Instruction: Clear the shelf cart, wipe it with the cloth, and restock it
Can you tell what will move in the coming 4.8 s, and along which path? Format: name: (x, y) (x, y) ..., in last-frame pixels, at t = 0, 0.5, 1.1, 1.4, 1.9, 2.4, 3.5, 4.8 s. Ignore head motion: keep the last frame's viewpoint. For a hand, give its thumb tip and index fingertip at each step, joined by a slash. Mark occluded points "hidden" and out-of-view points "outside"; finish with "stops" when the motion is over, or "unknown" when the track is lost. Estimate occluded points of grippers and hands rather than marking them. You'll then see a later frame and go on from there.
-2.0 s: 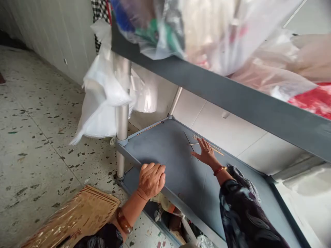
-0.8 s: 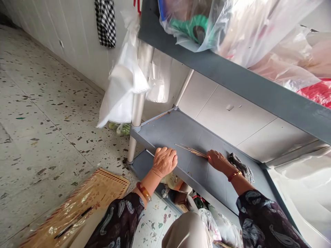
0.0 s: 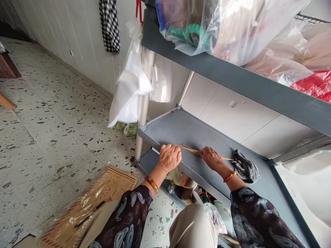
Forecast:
bunch of bamboo skewers: (195, 151) (204, 126) (193, 126) (159, 129) (192, 124) (190, 122) (190, 122) (194, 121)
single bamboo skewer: hidden hidden hidden hidden hidden (169, 111) (169, 115) (174, 123)
left hand: (180, 152)/(178, 153) (181, 154)/(179, 152) (176, 152)/(178, 147) (169, 132)/(170, 129) (168, 128)/(165, 122) (169, 121)/(166, 120) (171, 124)/(167, 122) (167, 125)/(166, 124)
right hand: (201, 154)/(201, 156) (201, 134)/(198, 135) (186, 135)/(183, 137) (170, 144)/(169, 146) (187, 131)/(184, 135) (185, 131)/(182, 135) (186, 130)/(183, 134) (189, 129)/(185, 133)

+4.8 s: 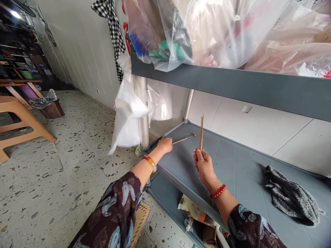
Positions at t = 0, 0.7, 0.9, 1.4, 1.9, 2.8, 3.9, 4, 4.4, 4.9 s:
bunch of bamboo skewers: (201, 138) (216, 136) (223, 131) (199, 135) (157, 173) (156, 195) (165, 196) (171, 192) (165, 186) (162, 186)
single bamboo skewer: (182, 140) (220, 137) (224, 133) hidden hidden hidden hidden hidden hidden hidden
gray cleaning cloth: (292, 196) (292, 196) (292, 196) (292, 196) (292, 196) (292, 196) (292, 196) (292, 196) (277, 186) (251, 187)
left hand: (174, 143)/(173, 142) (198, 152)/(200, 155) (194, 149)/(196, 150) (187, 145)/(188, 146) (156, 190)/(167, 182) (145, 216)/(145, 223) (147, 216)/(151, 214) (150, 217)/(152, 219) (148, 210)/(147, 221) (150, 210)/(151, 218)
right hand: (196, 148)/(194, 153) (207, 145)/(205, 149) (211, 144)/(209, 144) (195, 150)/(193, 152) (155, 190)/(156, 202) (147, 215)/(148, 200) (154, 205)/(153, 204) (155, 206)/(154, 204) (254, 183)/(263, 174) (237, 204)/(236, 193)

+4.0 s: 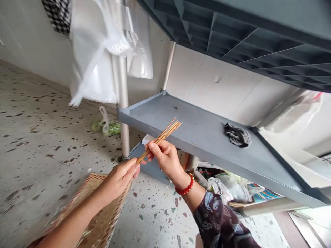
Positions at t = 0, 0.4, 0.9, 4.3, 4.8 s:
bunch of bamboo skewers: (160, 139) (152, 137) (150, 137) (90, 203) (117, 180)
gray cleaning cloth: (237, 135) (231, 133) (218, 134) (158, 179) (105, 200)
left hand: (139, 166)/(141, 170) (137, 159)/(136, 172) (139, 158)/(141, 167) outside (94, 231)/(93, 242)
right hand: (148, 146)/(144, 150) (221, 128)/(227, 120) (215, 135)/(213, 131) (145, 183)/(147, 178) (91, 202)/(104, 181)

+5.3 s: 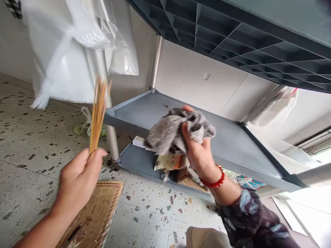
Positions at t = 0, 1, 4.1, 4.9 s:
bunch of bamboo skewers: (98, 117) (154, 90) stops
gray cleaning cloth: (178, 131) (176, 128) hidden (138, 99)
left hand: (99, 156)/(104, 160) (143, 106)/(141, 111) (142, 110)/(142, 117) (140, 109)/(141, 115)
right hand: (183, 126)/(184, 108) (178, 129)/(168, 125) unknown

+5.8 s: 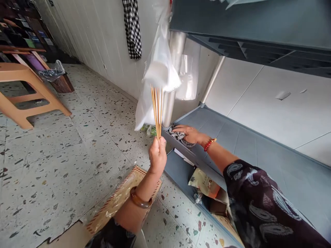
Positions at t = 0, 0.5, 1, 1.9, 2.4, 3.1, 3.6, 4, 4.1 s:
gray cleaning cloth: (180, 136) (198, 149) (217, 136) (237, 149) (237, 149) (237, 149) (234, 159) (236, 170) (227, 168)
yellow rubber band: (222, 167) (222, 167) (222, 167) (222, 167) (222, 167) (226, 170) (211, 139) (202, 123) (202, 123)
small metal piece: hidden hidden (216, 171) (216, 168) (205, 120) stops
right hand: (185, 139)/(171, 134) (208, 153)/(191, 152) (222, 142)/(217, 135) (223, 171)/(218, 171) (217, 135)/(212, 135) (229, 166)/(227, 171) (227, 146)/(227, 133) (243, 173)/(233, 166) (239, 177)/(228, 173)

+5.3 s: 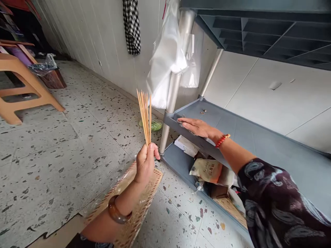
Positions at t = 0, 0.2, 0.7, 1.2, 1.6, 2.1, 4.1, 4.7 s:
bunch of bamboo skewers: (146, 120) (151, 122) (163, 124) (174, 106) (211, 101) (212, 101) hidden hidden
gray cleaning cloth: (194, 130) (210, 140) (273, 154) (236, 150) outside outside outside (289, 171)
left hand: (152, 145)/(157, 153) (155, 148)/(160, 157) (167, 152)/(170, 159) (178, 137)/(181, 145) (197, 115)/(194, 120) (197, 114)/(193, 120) unknown
right hand: (182, 124)/(177, 121) (204, 133)/(198, 133) (260, 130)/(251, 137) (233, 154)/(224, 149) (312, 184)/(323, 202) outside/(330, 189) outside (313, 154)/(292, 163)

